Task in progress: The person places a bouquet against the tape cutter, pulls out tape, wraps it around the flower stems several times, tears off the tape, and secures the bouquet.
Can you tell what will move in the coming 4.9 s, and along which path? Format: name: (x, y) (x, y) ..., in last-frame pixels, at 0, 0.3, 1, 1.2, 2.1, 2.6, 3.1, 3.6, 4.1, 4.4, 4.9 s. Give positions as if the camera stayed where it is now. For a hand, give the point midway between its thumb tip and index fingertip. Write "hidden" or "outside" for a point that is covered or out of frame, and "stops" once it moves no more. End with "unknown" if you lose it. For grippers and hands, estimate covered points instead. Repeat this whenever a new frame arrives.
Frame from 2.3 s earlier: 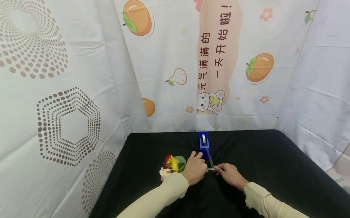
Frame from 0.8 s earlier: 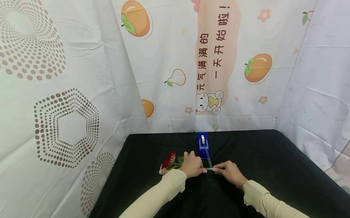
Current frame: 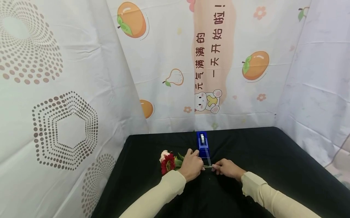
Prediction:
right hand: (217, 170) (217, 170) (216, 167) (216, 167) (216, 166) (216, 167) (216, 166) (214, 165) stops

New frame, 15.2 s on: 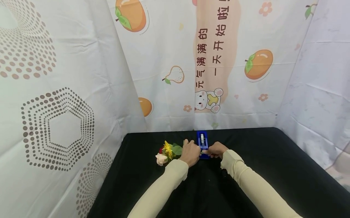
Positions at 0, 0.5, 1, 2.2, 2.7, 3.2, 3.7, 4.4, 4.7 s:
bouquet of red, yellow and pale pink flowers: (174, 151) (174, 152) (174, 153) (170, 158) (171, 157) (175, 149) (176, 149) (192, 136) (196, 134)
left hand: (203, 155) (203, 154) (203, 155) (203, 164) (204, 165) (202, 162) (202, 160) (203, 162) (200, 155)
right hand: (210, 154) (209, 154) (210, 154) (207, 161) (207, 164) (206, 165) (206, 165) (213, 159) (216, 158)

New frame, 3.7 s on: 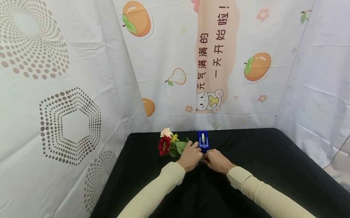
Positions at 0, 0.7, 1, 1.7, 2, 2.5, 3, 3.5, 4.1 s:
bouquet of red, yellow and pale pink flowers: (178, 147) (193, 135) (197, 133) (200, 133) (201, 134) (205, 132) (210, 131) (217, 132) (227, 133)
left hand: (203, 158) (204, 160) (201, 153) (205, 148) stops
right hand: (207, 162) (214, 157) (216, 156) (219, 157) (219, 157) (222, 157) (226, 156) (233, 158) (241, 161)

